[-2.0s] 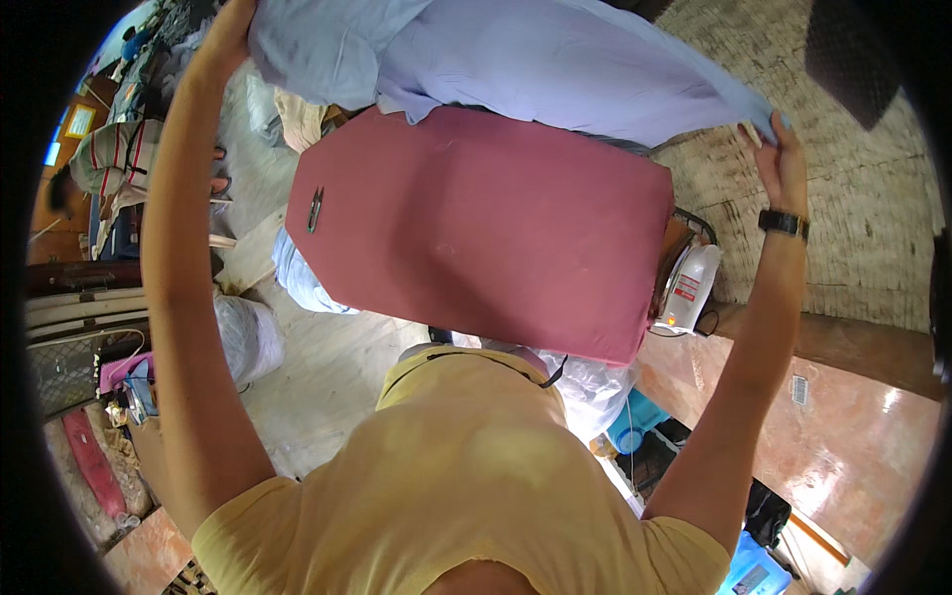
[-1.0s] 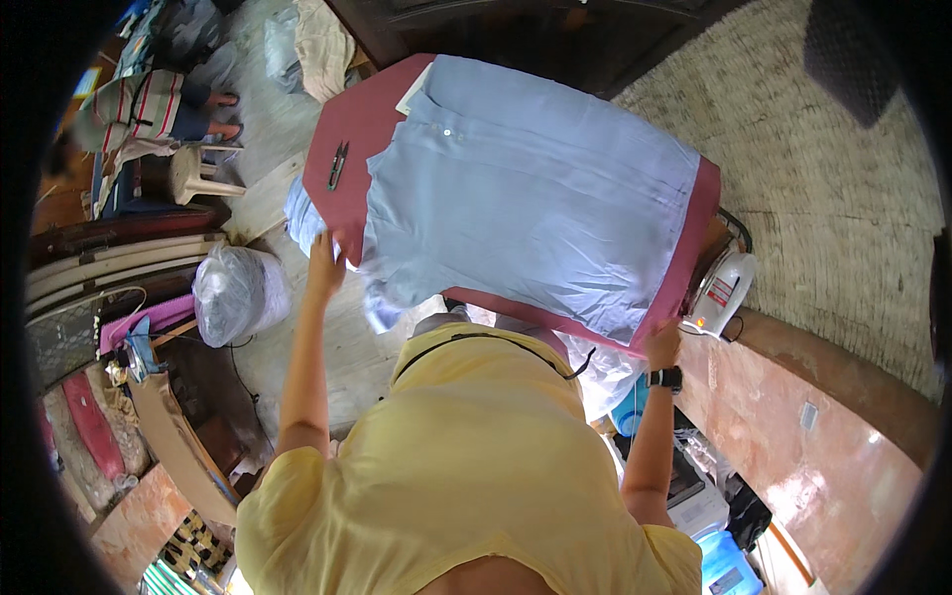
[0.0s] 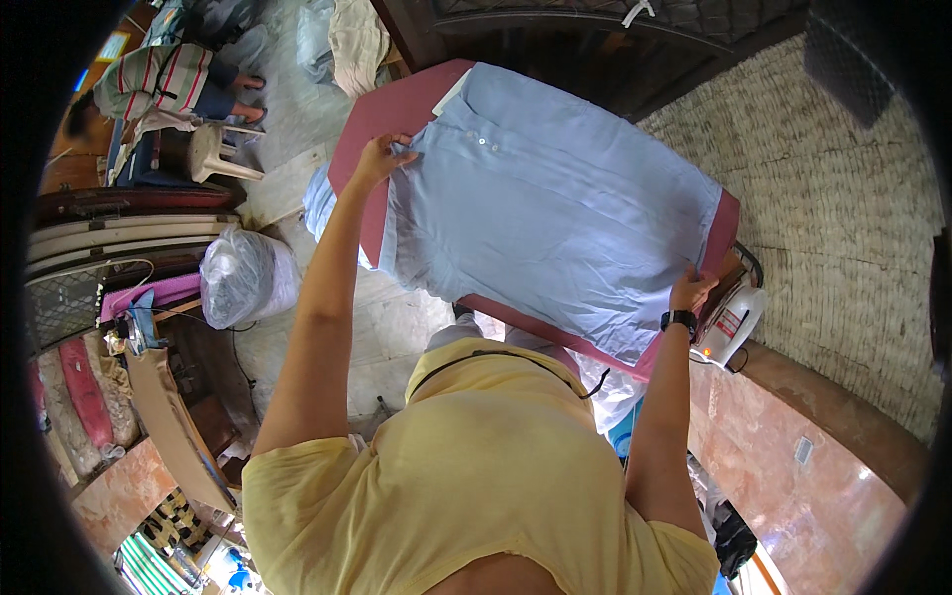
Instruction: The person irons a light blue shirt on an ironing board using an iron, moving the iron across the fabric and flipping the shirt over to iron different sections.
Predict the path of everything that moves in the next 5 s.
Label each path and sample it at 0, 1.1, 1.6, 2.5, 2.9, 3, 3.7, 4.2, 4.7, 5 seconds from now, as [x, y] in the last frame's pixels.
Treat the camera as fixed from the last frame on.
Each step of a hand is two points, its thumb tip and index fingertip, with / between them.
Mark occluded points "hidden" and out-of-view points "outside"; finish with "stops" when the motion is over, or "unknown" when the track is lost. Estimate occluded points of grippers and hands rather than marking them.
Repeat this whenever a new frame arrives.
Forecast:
light blue shirt: [547, 208] [552, 215] [561, 220] [580, 219] [571, 221] [566, 220] [553, 210] [543, 209] [544, 189] [532, 182]
white electric iron: [729, 326] [729, 326] [729, 326] [729, 318] [690, 288] [665, 283] [637, 292] [598, 252] [520, 218] [452, 201]
left hand: [419, 154]/[411, 140] [406, 194]/[386, 186] [494, 314]/[513, 302] [592, 391]/[629, 367] [594, 390]/[626, 364] [593, 389]/[624, 365] [409, 207]/[390, 200] [414, 170]/[405, 149] [409, 164]/[403, 149] [407, 158]/[394, 151]
right hand: [690, 266]/[708, 273] [630, 358]/[638, 366] [637, 362]/[642, 365] [744, 304]/[747, 320] [691, 266]/[705, 276] [664, 262]/[678, 273] [626, 286]/[653, 286] [578, 256]/[607, 243] [500, 226]/[534, 209] [435, 208]/[472, 193]

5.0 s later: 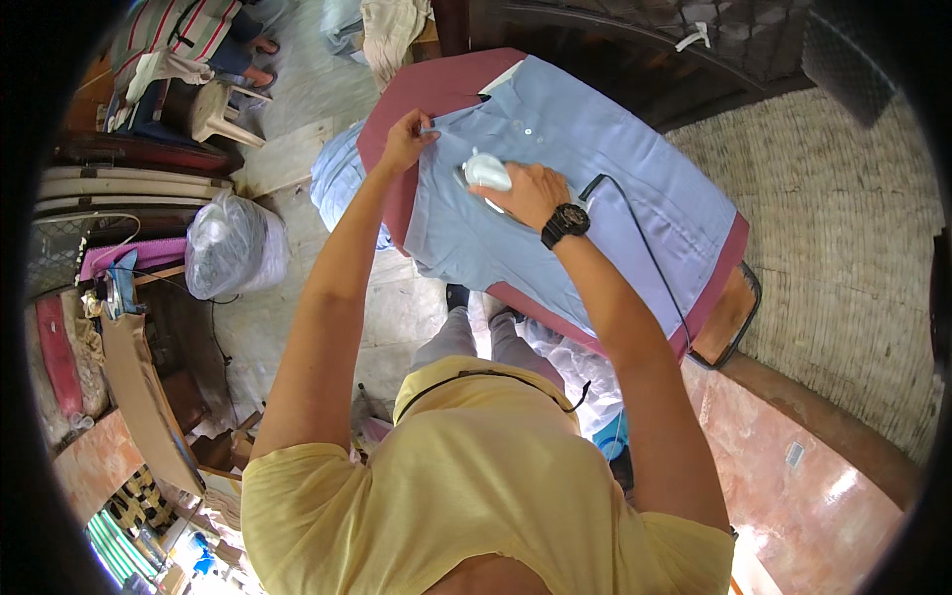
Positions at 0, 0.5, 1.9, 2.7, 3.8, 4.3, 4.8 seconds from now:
light blue shirt: [573, 178] [566, 176] [553, 181] [549, 195] [555, 197] [554, 193] [572, 194]
white electric iron: [495, 184] [479, 178] [463, 158] [437, 164] [541, 226] [442, 168] [489, 166]
left hand: [439, 137]/[427, 127] [409, 127]/[402, 110] [432, 117]/[428, 113] [424, 198]/[411, 206] [426, 189]/[412, 189] [394, 152]/[397, 151] [434, 140]/[421, 141]
right hand: [477, 189]/[513, 180] [458, 182]/[493, 173] [440, 156]/[478, 148] [418, 174]/[454, 156] [521, 236]/[543, 213] [425, 175]/[459, 166] [488, 153]/[512, 157]

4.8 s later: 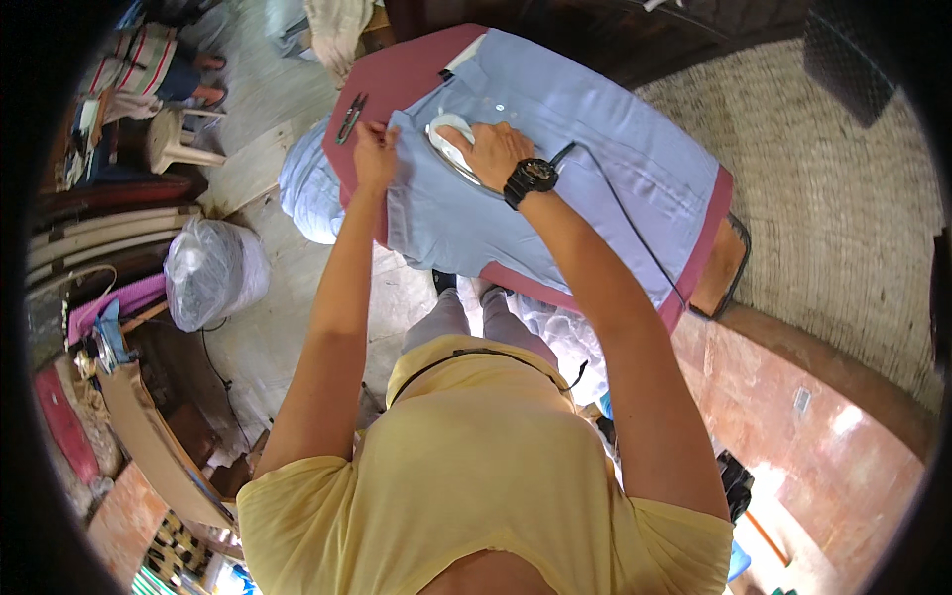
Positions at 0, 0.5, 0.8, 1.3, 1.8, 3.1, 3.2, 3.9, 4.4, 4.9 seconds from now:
light blue shirt: [553, 167] [563, 182] [571, 187] [569, 187] [565, 184] [553, 201] [555, 198] [558, 207] stops
white electric iron: [461, 149] [692, 282] [640, 237] [637, 253] [505, 227] [523, 264] [533, 267] [613, 255] [595, 274] [658, 265]
left hand: [398, 129]/[384, 132] [397, 164]/[404, 156] [392, 156]/[392, 143] [386, 198]/[390, 178] [395, 210]/[394, 202] [453, 246]/[440, 258] [453, 247]/[439, 259] [493, 250]/[482, 241] [486, 253]/[475, 243] [504, 259]/[496, 250]
right hand: [459, 136]/[483, 135] [717, 269]/[719, 274] [667, 227]/[664, 237] [640, 249]/[641, 252] [506, 217]/[515, 227] [517, 286]/[523, 252] [523, 286]/[529, 253] [614, 250]/[616, 245] [591, 268]/[601, 269] [654, 265]/[663, 269]

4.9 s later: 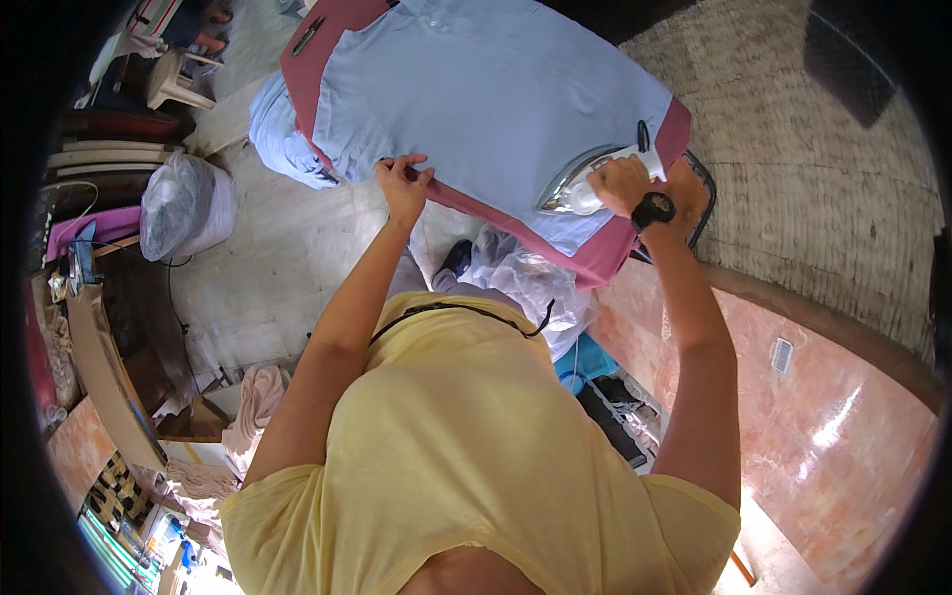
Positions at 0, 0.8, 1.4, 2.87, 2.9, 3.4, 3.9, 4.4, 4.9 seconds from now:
white electric iron: [595, 181] [610, 202] [598, 220] [479, 179] [467, 173] [453, 164] [448, 165] [437, 137] [358, 70]
left hand: [431, 170]/[423, 159] [430, 172]/[420, 161] [429, 171]/[421, 161] [386, 147]/[378, 144] [387, 147]/[379, 144] [391, 151]/[383, 147] [387, 151]/[378, 147] [343, 95]/[325, 97] [318, 89]/[316, 89]
right hand: [590, 179]/[602, 188] [607, 210]/[619, 217] [601, 229]/[616, 232] [460, 186]/[483, 180] [451, 182]/[476, 176] [437, 172]/[464, 159] [428, 165]/[452, 157] [421, 129]/[452, 130] [336, 70]/[369, 69]

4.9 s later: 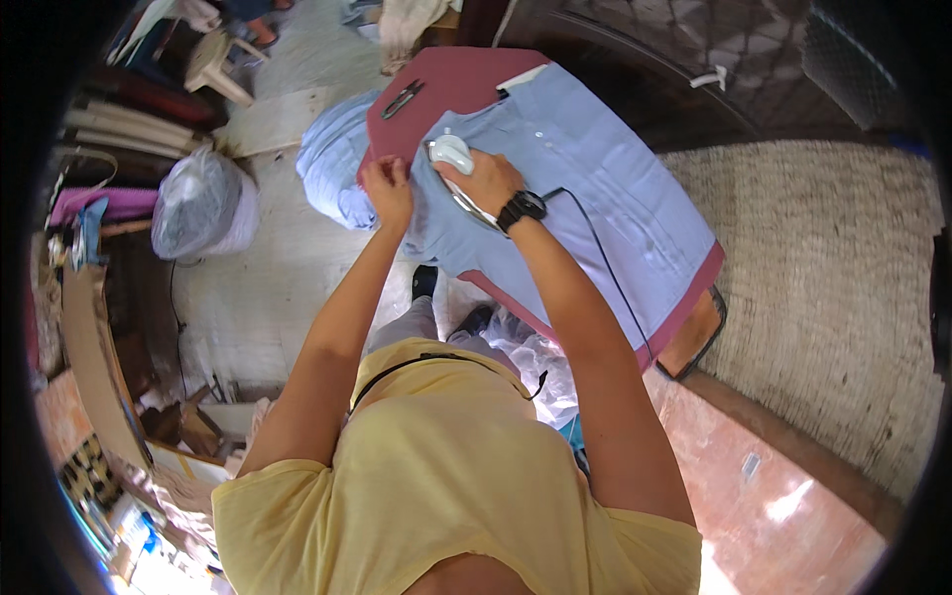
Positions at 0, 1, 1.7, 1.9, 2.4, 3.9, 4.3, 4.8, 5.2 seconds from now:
white electric iron: [461, 171] [563, 276] [649, 335] [652, 338] [640, 343] [634, 325] [582, 237] [490, 179] [480, 156]
left hand: [401, 162]/[397, 160] [499, 194]/[508, 175] [512, 220]/[524, 202] [512, 221]/[525, 202] [515, 219]/[528, 201] [502, 209]/[509, 191] [422, 155]/[407, 155] [448, 127]/[439, 105] [435, 112]/[432, 100]
right hand: [443, 169]/[469, 169] [539, 271]/[556, 267] [674, 320]/[671, 323] [680, 323]/[674, 327] [668, 329]/[665, 331] [645, 314]/[644, 320] [601, 219]/[595, 241] [495, 158]/[505, 183] [462, 156]/[493, 153]

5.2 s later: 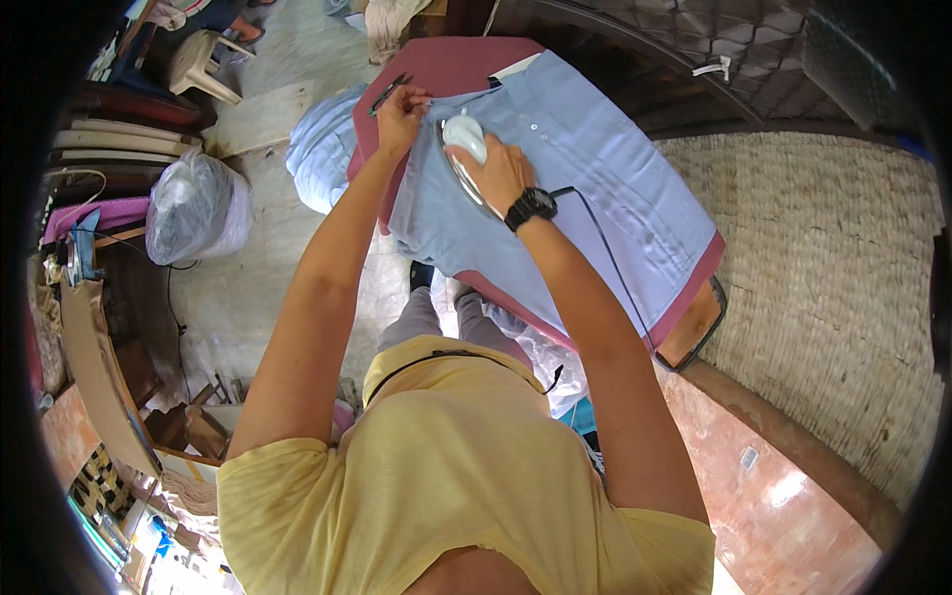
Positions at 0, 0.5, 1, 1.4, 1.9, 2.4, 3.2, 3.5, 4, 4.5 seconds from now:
light blue shirt: [562, 190] [564, 189] [563, 189] [561, 190] [566, 192] [547, 201] [547, 201] [547, 201] [529, 198] [534, 202]
white electric iron: [470, 153] [464, 150] [447, 148] [468, 182] [496, 159] [623, 281] [604, 296] [677, 357] [682, 338] [689, 345]
left hand: [422, 106]/[418, 93] [412, 178]/[398, 179] [407, 178]/[396, 175] [405, 180]/[395, 176] [410, 161]/[408, 151] [468, 182]/[470, 152] [449, 187]/[447, 164] [417, 165]/[397, 142] [380, 183]/[362, 160] [371, 227]/[360, 205]
right hand: [450, 155]/[484, 149] [441, 155]/[477, 146] [426, 159]/[460, 145] [451, 190]/[478, 176] [479, 156]/[511, 159] [614, 275]/[631, 274] [610, 304]/[614, 300] [701, 339]/[693, 346] [704, 318]/[701, 334] [598, 346]/[613, 353]

